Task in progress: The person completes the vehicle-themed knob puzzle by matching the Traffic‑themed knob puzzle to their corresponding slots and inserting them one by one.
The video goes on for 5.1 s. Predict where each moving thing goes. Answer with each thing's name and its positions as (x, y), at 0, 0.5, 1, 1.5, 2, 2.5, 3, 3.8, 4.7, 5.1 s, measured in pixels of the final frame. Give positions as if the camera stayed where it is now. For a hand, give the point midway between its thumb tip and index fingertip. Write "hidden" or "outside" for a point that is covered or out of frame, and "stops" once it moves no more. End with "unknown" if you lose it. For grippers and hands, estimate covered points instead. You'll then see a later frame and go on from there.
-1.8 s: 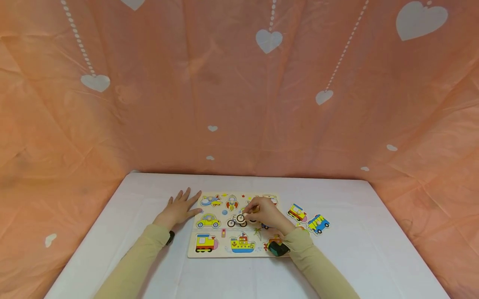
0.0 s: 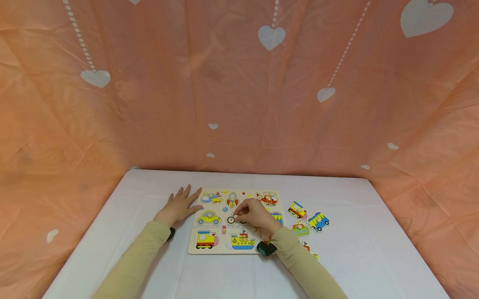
right hand: (231, 218) (231, 218) (234, 216) (243, 211) (256, 206) (277, 206) (296, 210) (313, 216) (316, 220) (315, 220)

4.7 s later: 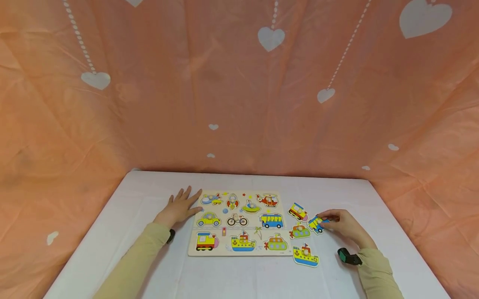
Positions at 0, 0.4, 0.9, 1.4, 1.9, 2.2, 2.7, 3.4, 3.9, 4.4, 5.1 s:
blue and yellow bus puzzle piece: (319, 223) (318, 223) (318, 223) (319, 222) (318, 221) (313, 219) (302, 217) (284, 218) (275, 218) (273, 219) (271, 219)
right hand: (316, 221) (315, 221) (316, 222) (317, 223) (317, 220) (312, 218) (300, 216) (282, 216) (274, 217) (270, 218) (268, 219)

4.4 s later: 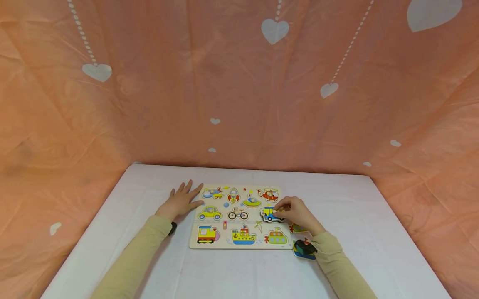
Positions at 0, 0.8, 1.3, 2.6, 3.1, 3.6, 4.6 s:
right hand: (271, 213) (269, 214) (269, 214) (271, 215) (282, 210) (293, 205) (296, 206)

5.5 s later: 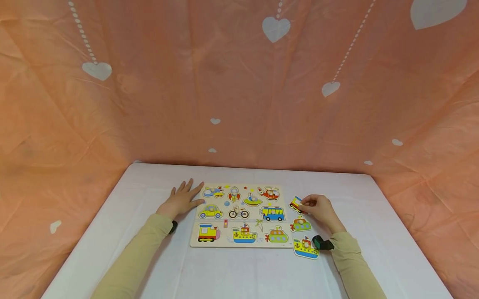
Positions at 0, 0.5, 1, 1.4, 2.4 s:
yellow and red train puzzle piece: (299, 205) (299, 205) (295, 205) (284, 206) (257, 217)
right hand: (298, 206) (298, 206) (294, 204) (282, 206) (255, 216)

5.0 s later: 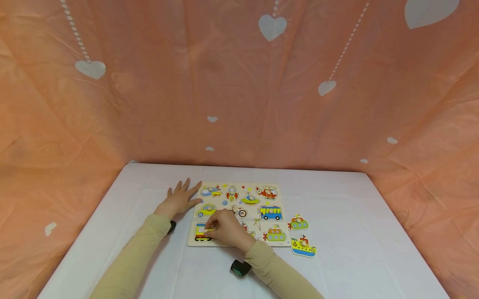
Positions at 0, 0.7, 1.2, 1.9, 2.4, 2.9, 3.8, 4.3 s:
yellow and blue ship puzzle piece: (303, 247) (303, 247) (303, 247) (303, 247) (303, 247) (302, 247) (304, 243) (302, 237)
right hand: (201, 233) (217, 228) (252, 216) (294, 225) (299, 237) (299, 243) (301, 241) (299, 234)

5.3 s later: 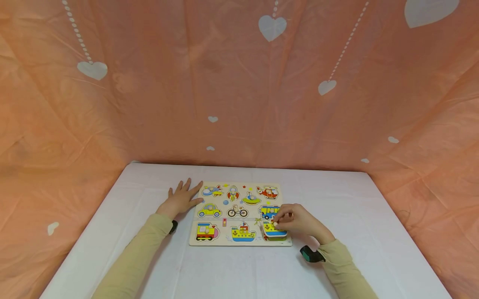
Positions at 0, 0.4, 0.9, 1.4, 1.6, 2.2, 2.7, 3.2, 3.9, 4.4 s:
yellow and blue ship puzzle piece: (274, 228) (261, 229) (252, 231) (244, 233) stops
right hand: (271, 227) (258, 228) (248, 229) (241, 232) (240, 233) (238, 232) (238, 232) (238, 232) (249, 224) (265, 218)

